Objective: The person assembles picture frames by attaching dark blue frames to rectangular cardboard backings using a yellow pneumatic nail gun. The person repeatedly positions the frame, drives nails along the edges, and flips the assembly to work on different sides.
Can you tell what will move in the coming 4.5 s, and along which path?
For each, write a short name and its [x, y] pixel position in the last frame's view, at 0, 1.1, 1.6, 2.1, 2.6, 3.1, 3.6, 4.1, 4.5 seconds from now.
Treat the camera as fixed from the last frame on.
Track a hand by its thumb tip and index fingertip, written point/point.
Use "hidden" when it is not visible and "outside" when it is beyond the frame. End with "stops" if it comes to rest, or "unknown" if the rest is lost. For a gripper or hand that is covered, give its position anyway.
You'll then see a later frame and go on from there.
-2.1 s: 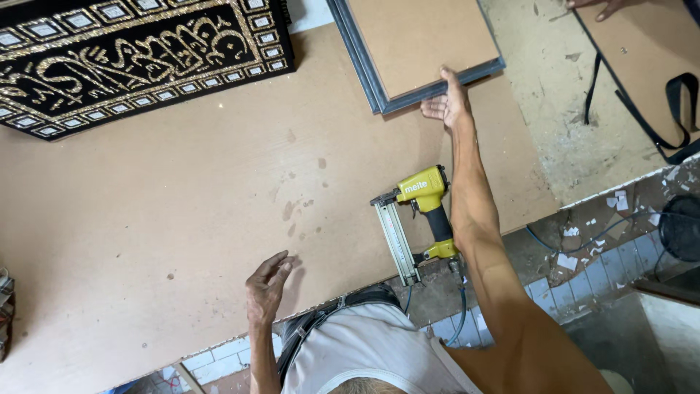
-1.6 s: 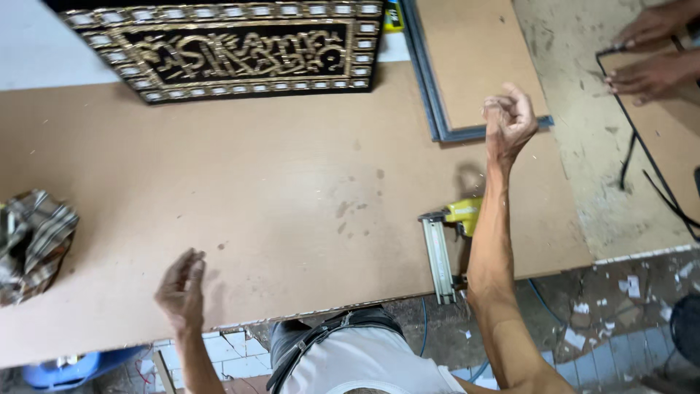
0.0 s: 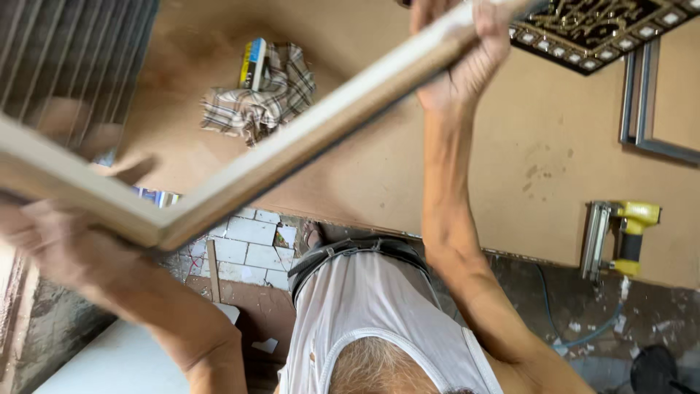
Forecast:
dark blue glazed frame with white inner border: [219, 142] [466, 168] [466, 168] [466, 168] [466, 168] [466, 168] [466, 168] [446, 173] [453, 169]
black and gold calligraphy panel with brown back: [591, 22] [591, 22] [561, 25] [537, 27] [488, 116] [462, 161] [452, 167] [432, 173] [441, 169]
left hand: [97, 168]/outside [403, 27]/outside unknown
right hand: [472, 25]/outside [642, 93]/[653, 76] unknown

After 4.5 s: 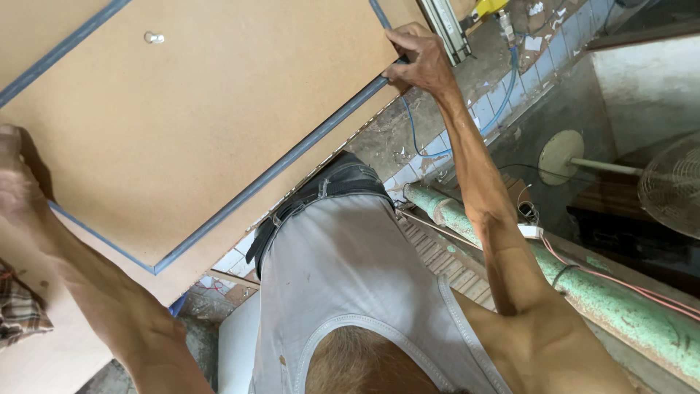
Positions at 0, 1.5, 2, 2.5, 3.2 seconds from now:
dark blue glazed frame with white inner border: [197, 104] [219, 59] [214, 63] [200, 77] [213, 88]
black and gold calligraphy panel with brown back: [197, 104] [216, 60] [211, 64] [199, 77] [213, 88]
right hand: [383, 75]/[384, 31] outside outside outside [415, 32]/outside

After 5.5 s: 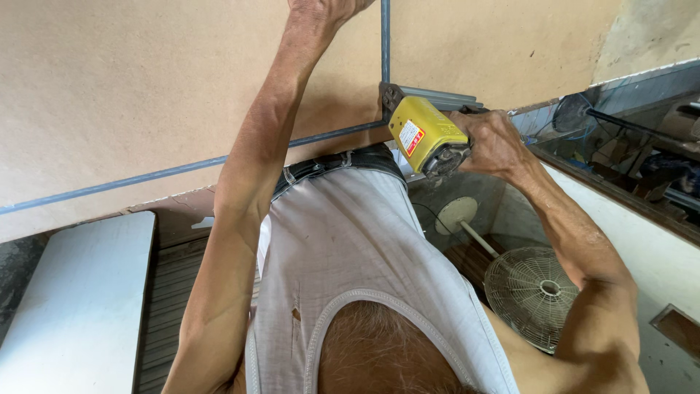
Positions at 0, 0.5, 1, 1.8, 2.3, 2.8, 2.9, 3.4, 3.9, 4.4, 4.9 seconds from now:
dark blue glazed frame with white inner border: [180, 66] [180, 66] [180, 66] [180, 66] [180, 66] [109, 38] [110, 37] [122, 43] [88, 24] [41, 25] outside
black and gold calligraphy panel with brown back: [180, 66] [180, 66] [180, 66] [180, 66] [180, 66] [106, 38] [107, 37] [117, 42] [75, 22] [13, 21] outside
yellow pneumatic nail gun: [427, 131] [429, 130] [456, 56] [464, 18] outside outside outside outside outside outside outside
right hand: [443, 156]/[443, 117] [449, 152]/[449, 118] [469, 88]/[478, 53] [482, 56]/[488, 24] [472, 49]/[453, 8] outside outside outside outside outside outside

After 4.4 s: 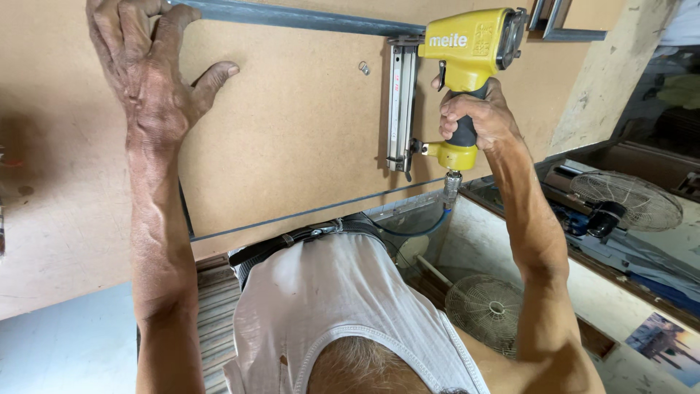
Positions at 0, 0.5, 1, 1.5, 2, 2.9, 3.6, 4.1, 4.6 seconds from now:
dark blue glazed frame with white inner border: [323, 120] [294, 128] [289, 126] [287, 133] [287, 129] [314, 172] stops
black and gold calligraphy panel with brown back: [323, 120] [292, 129] [280, 129] [277, 138] [275, 137] [323, 178] stops
yellow pneumatic nail gun: [454, 79] [381, 76] [330, 53] [298, 74] [249, 84] [261, 160] [288, 190] [329, 213] [354, 220]
left hand: [230, 86]/[188, 33] [237, 74]/[193, 20] [240, 74]/[193, 15] [226, 103]/[146, 51] [215, 132]/[166, 100] [222, 182]/[186, 161] [222, 195]/[192, 178] [232, 219]/[233, 204] [231, 217]/[234, 201]
right hand: [448, 112]/[438, 86] [380, 120]/[367, 89] [331, 103]/[318, 71] [313, 126]/[289, 89] [273, 132]/[244, 101] [289, 203]/[255, 169] [311, 228]/[283, 199] [343, 247]/[336, 237] [359, 252]/[351, 238]

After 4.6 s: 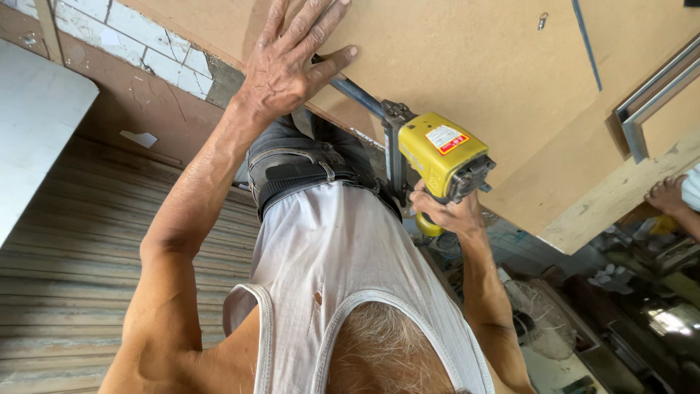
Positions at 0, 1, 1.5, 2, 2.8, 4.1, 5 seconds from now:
dark blue glazed frame with white inner border: [470, 60] [470, 60] [470, 60] [470, 60] [470, 60] [617, 218] outside
black and gold calligraphy panel with brown back: [470, 60] [470, 60] [470, 60] [470, 60] [470, 60] [617, 218] outside
yellow pneumatic nail gun: [435, 159] [470, 202] [512, 226] [513, 226] [552, 179] [561, 185] [561, 185]
left hand: [330, 71]/[351, 54] [399, 126]/[419, 113] [446, 157]/[467, 143] [449, 159]/[466, 146] [431, 57]/[441, 22] outside [443, 130]/[449, 104]
right hand: [416, 195]/[420, 176] [431, 226]/[437, 214] [466, 245]/[474, 225] [466, 243]/[473, 224] [513, 162]/[525, 155] [478, 233]/[478, 234] [679, 124]/[676, 120]

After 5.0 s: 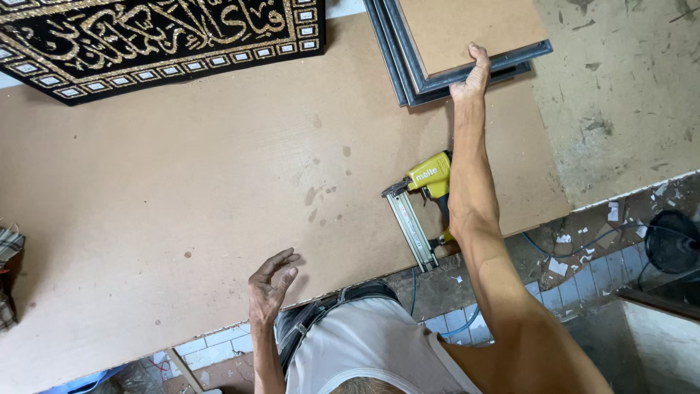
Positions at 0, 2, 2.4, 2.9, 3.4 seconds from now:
dark blue glazed frame with white inner border: [468, 31] outside outside hidden hidden
black and gold calligraphy panel with brown back: [468, 27] outside outside hidden hidden
dark blue glazed frame with white inner border: hidden outside [146, 195] [223, 228] [224, 226]
left hand: [297, 270]/[288, 250] outside [28, 330]/[6, 293] [132, 288]/[121, 268] unknown
right hand: [474, 36]/[474, 35] outside [254, 234]/[261, 211] [291, 283]/[282, 285] [255, 278]/[250, 255]

